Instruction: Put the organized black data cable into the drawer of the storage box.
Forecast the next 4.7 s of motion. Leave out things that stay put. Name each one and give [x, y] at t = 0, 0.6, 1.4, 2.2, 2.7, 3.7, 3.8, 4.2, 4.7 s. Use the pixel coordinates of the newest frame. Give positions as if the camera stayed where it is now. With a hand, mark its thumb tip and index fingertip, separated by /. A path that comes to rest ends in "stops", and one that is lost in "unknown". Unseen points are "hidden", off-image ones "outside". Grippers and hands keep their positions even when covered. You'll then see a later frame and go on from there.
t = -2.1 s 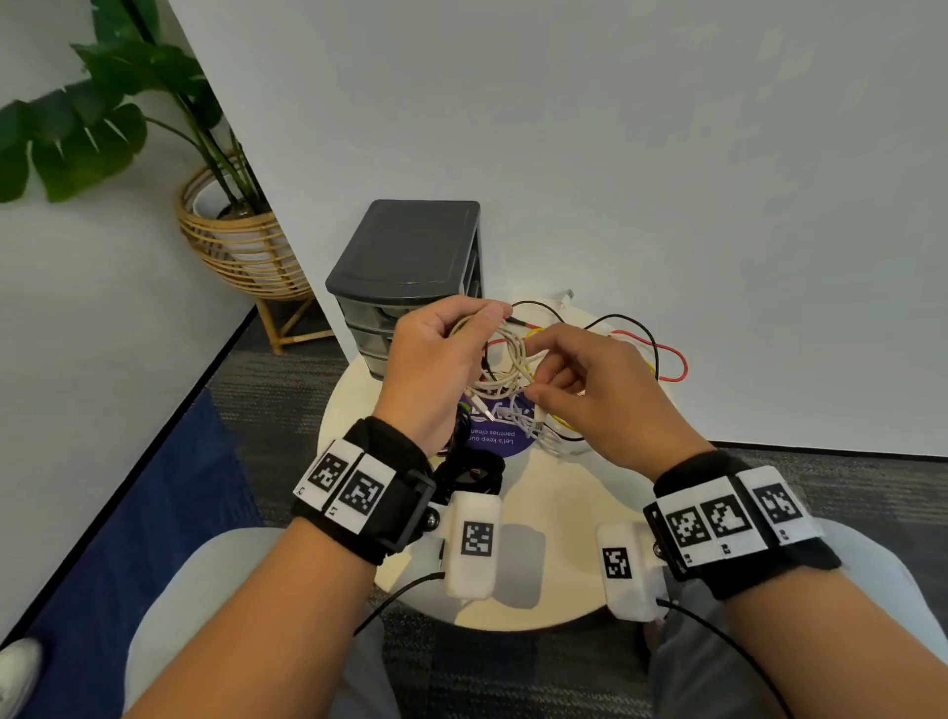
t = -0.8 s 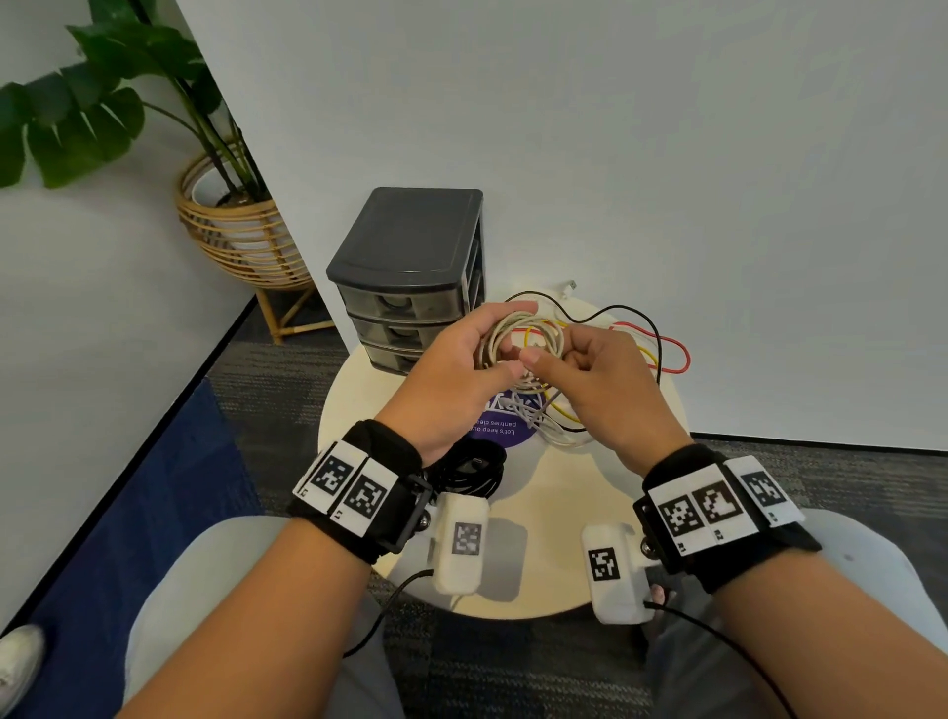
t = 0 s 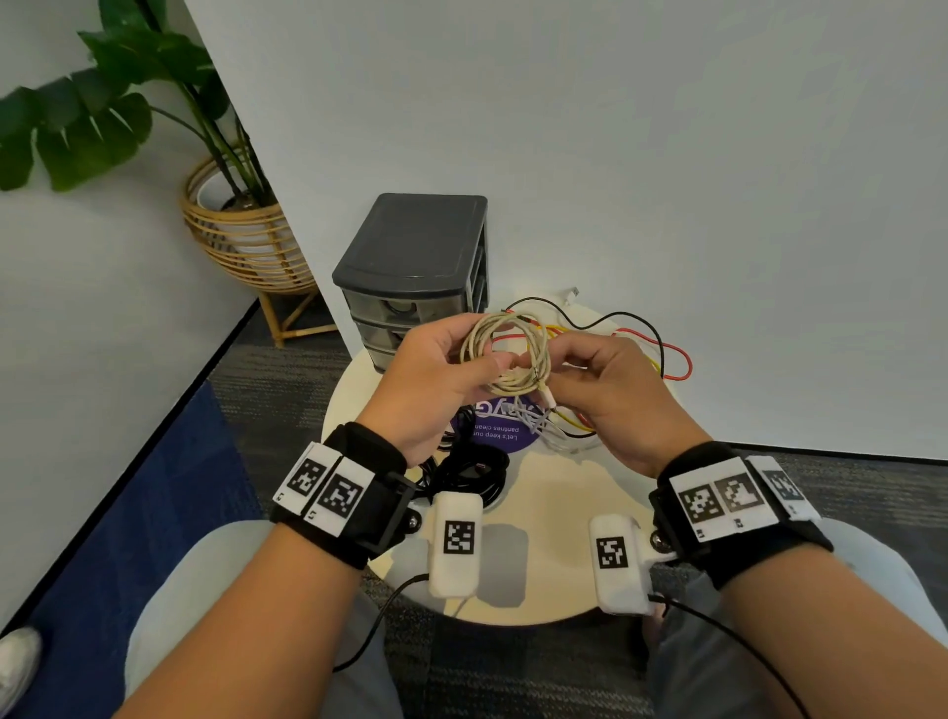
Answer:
beige USB cable: [507, 354] [500, 346] [510, 378] [539, 358] [536, 379] [558, 522] stops
white data cable: [545, 422] [545, 422] [545, 422] [545, 422] [545, 422] [566, 417] [562, 413] [541, 354] [462, 232]
left hand: [507, 360]/[515, 330] [485, 324]/[497, 295] [502, 339]/[516, 329] [544, 368]/[543, 316] [522, 355]/[546, 333] [531, 401]/[527, 395] [527, 389]/[524, 390] [516, 276]/[528, 281] [437, 163]/[462, 140]
right hand: [534, 379]/[529, 372] [529, 359]/[546, 371] [525, 364]/[528, 342] [562, 354]/[550, 351] [558, 362]/[554, 364] [567, 445]/[567, 442] [569, 435]/[568, 439] [531, 402]/[543, 411] [523, 200]/[527, 213]

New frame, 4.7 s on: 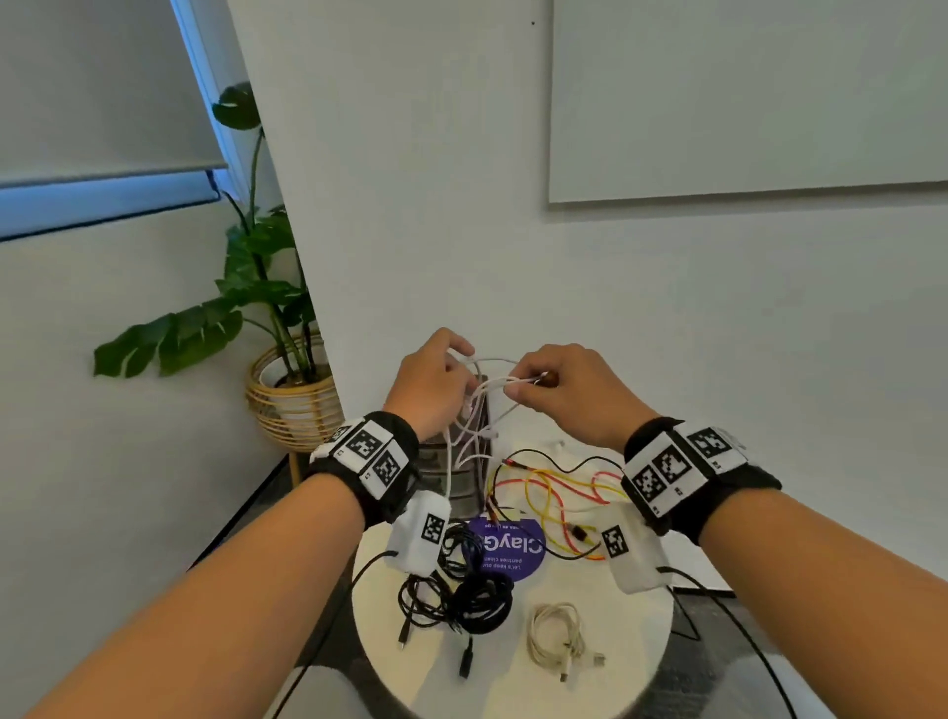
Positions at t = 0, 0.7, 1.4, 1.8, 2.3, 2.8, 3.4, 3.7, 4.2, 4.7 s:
white data cable: [477, 408] [464, 408] [462, 381] [489, 305] [485, 269] [492, 300] [454, 339] [479, 294] [444, 344] [479, 313]
left hand: [458, 365]/[472, 353] [393, 293]/[416, 279] [444, 239]/[476, 214] [452, 264]/[468, 238] [428, 264]/[462, 295] [435, 265]/[474, 296] [417, 247]/[438, 245] [442, 261]/[470, 308] [422, 264]/[442, 268] [431, 282]/[466, 300]
right hand: [507, 386]/[510, 392] [537, 449]/[520, 444] [491, 400]/[493, 402] [471, 299]/[462, 272] [519, 266]/[538, 313] [467, 308]/[480, 325] [460, 358]/[484, 383] [473, 278]/[487, 294] [445, 377]/[466, 393] [491, 394]/[503, 405]

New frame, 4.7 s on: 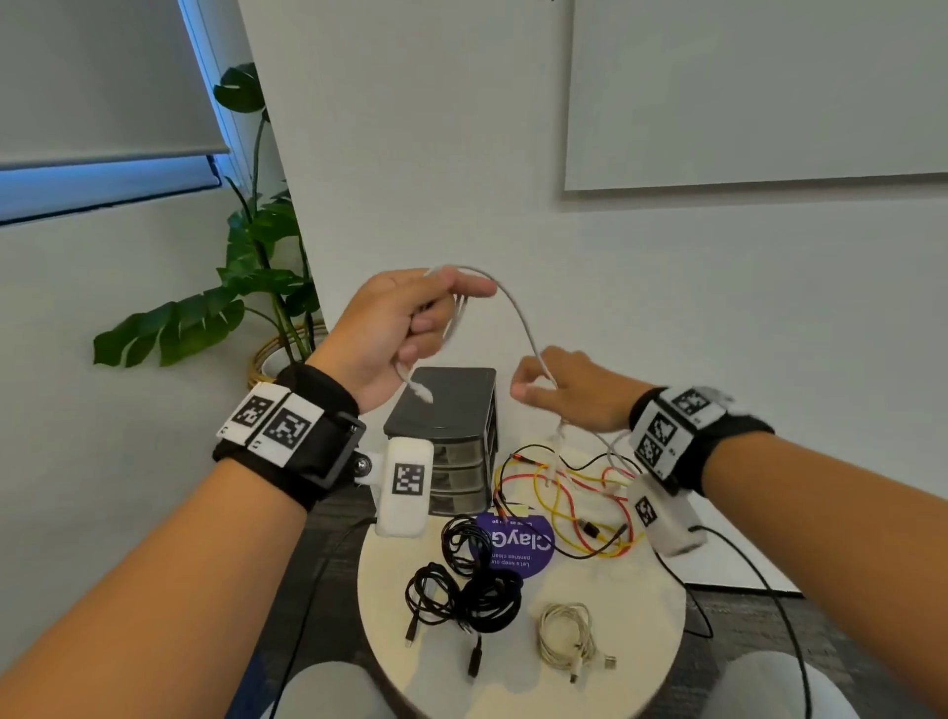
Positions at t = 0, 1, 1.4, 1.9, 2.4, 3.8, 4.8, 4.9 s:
white data cable: [496, 304] [472, 354] [458, 389] [479, 383] [484, 432] [513, 413] [496, 422] [499, 437]
left hand: [446, 271]/[481, 290] [456, 307]/[494, 347] [451, 332]/[471, 337] [473, 336]/[503, 360] [473, 393]/[490, 402] [516, 376]/[519, 386] [490, 371]/[493, 376] [497, 387]/[501, 392]
right hand: [504, 389]/[515, 400] [517, 380]/[507, 402] [475, 438]/[488, 446] [482, 351]/[475, 340] [512, 409]/[501, 408] [526, 405]/[515, 389] [512, 463]/[505, 396] [518, 485]/[512, 428]

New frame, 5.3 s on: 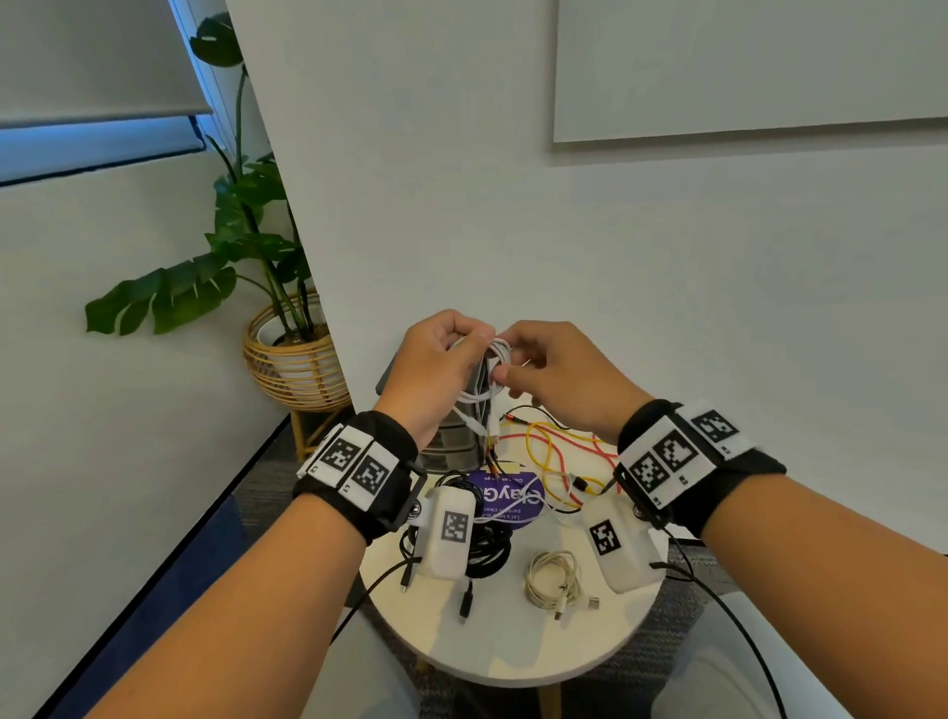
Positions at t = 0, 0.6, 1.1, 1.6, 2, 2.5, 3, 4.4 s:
white data cable: [484, 377] [490, 376] [495, 369] [502, 359] [506, 359] [505, 362] [506, 365] [477, 386]
left hand: [485, 330]/[489, 336] [470, 352]/[489, 339] [458, 364]/[466, 355] [475, 350]/[475, 340] [502, 352]/[494, 293] [501, 360]/[515, 323] [507, 369]/[515, 338] [471, 382]/[469, 357]
right hand: [493, 368]/[488, 352] [515, 358]/[504, 331] [527, 353]/[506, 337] [533, 351]/[520, 330] [527, 343]/[516, 329] [525, 348]/[512, 338] [519, 389]/[501, 381] [498, 390]/[493, 392]

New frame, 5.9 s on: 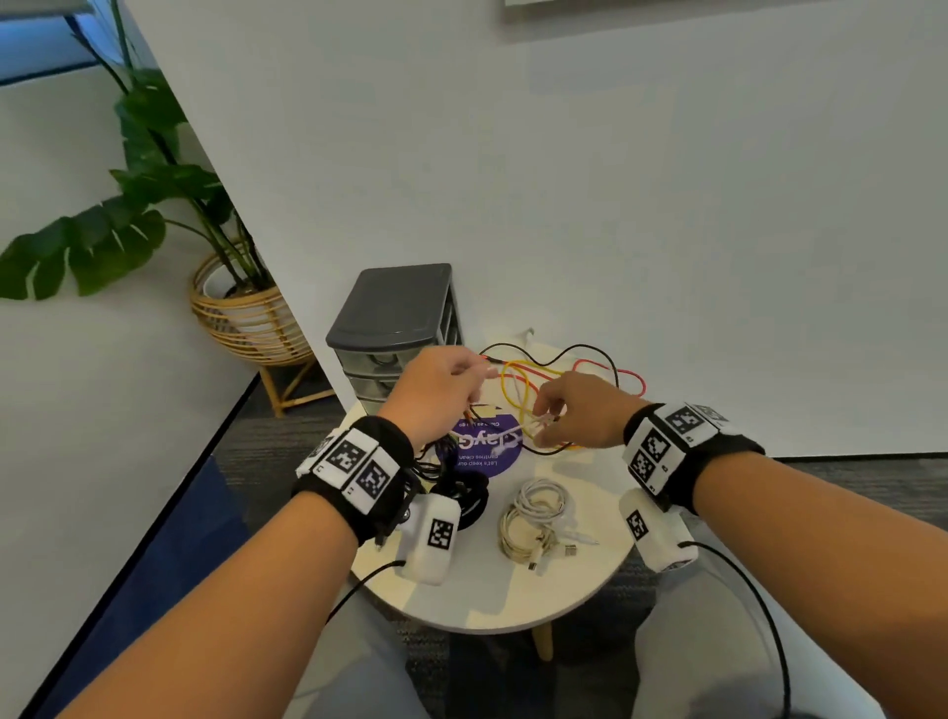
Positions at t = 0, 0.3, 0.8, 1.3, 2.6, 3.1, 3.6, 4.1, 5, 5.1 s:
white data cable: [511, 422] [464, 370] [403, 321] [425, 227] [419, 289] [439, 299] [432, 195] [330, 301] [310, 257] [332, 244]
left hand: [485, 365]/[497, 374] [427, 308]/[448, 295] [347, 222]/[376, 195] [280, 151]/[307, 118] [354, 283]/[391, 300] [390, 262]/[427, 288] [395, 275]/[410, 287] [292, 214]/[354, 213] [296, 191]/[299, 148] [317, 200]/[338, 166]
right hand: [532, 437]/[536, 420] [495, 366]/[507, 384] [450, 373]/[441, 356] [436, 230]/[431, 255] [513, 424]/[477, 420] [426, 322]/[422, 291] [478, 198]/[469, 202] [362, 359]/[400, 379] [361, 288]/[382, 326] [362, 248]/[379, 282]

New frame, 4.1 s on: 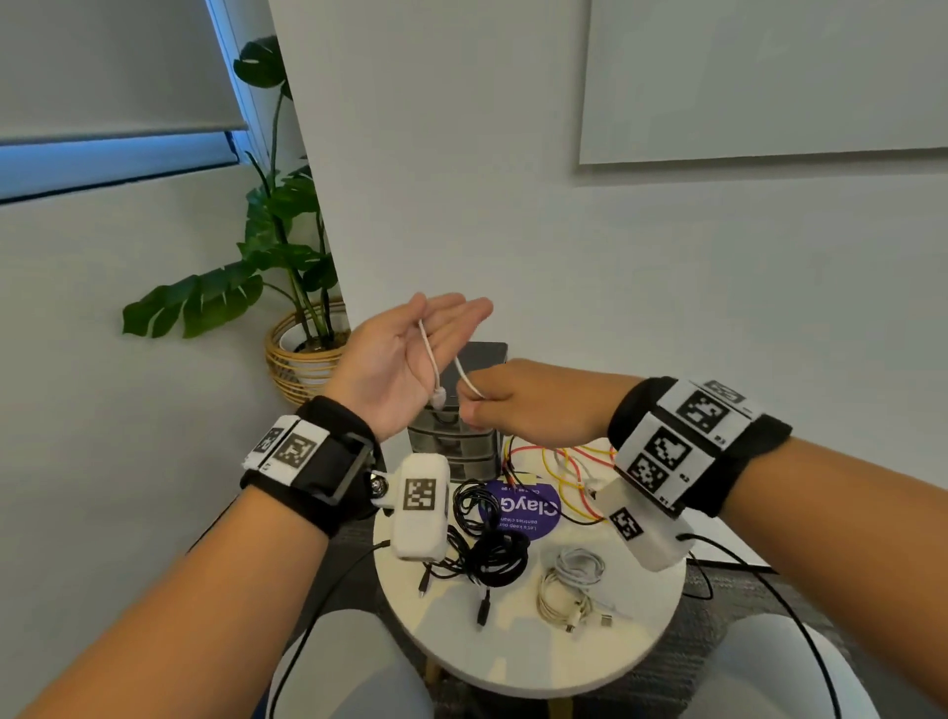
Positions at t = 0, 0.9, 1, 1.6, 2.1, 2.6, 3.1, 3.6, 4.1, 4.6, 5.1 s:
white data cable: [452, 363] [448, 331] [466, 324] [453, 309] [488, 335] [443, 330] [489, 373] [502, 376] [525, 371] [529, 365] [523, 359]
left hand: [422, 298]/[462, 301] [434, 285]/[433, 254] [446, 292]/[459, 269] [435, 252]/[480, 250] [477, 317]/[511, 363] [434, 278]/[450, 270] [488, 319]/[516, 363] [489, 341]/[506, 343] [503, 341]/[516, 341] [510, 339]/[521, 338] [493, 338]/[507, 329]
right hand: [460, 410]/[486, 430] [470, 356]/[480, 386] [478, 328]/[485, 353] [498, 359]/[515, 390] [520, 293]/[542, 315] [481, 402]/[504, 409] [495, 324]/[498, 327] [539, 353]/[542, 381] [548, 334]/[526, 341] [515, 377]/[521, 363] [513, 375]/[508, 352]

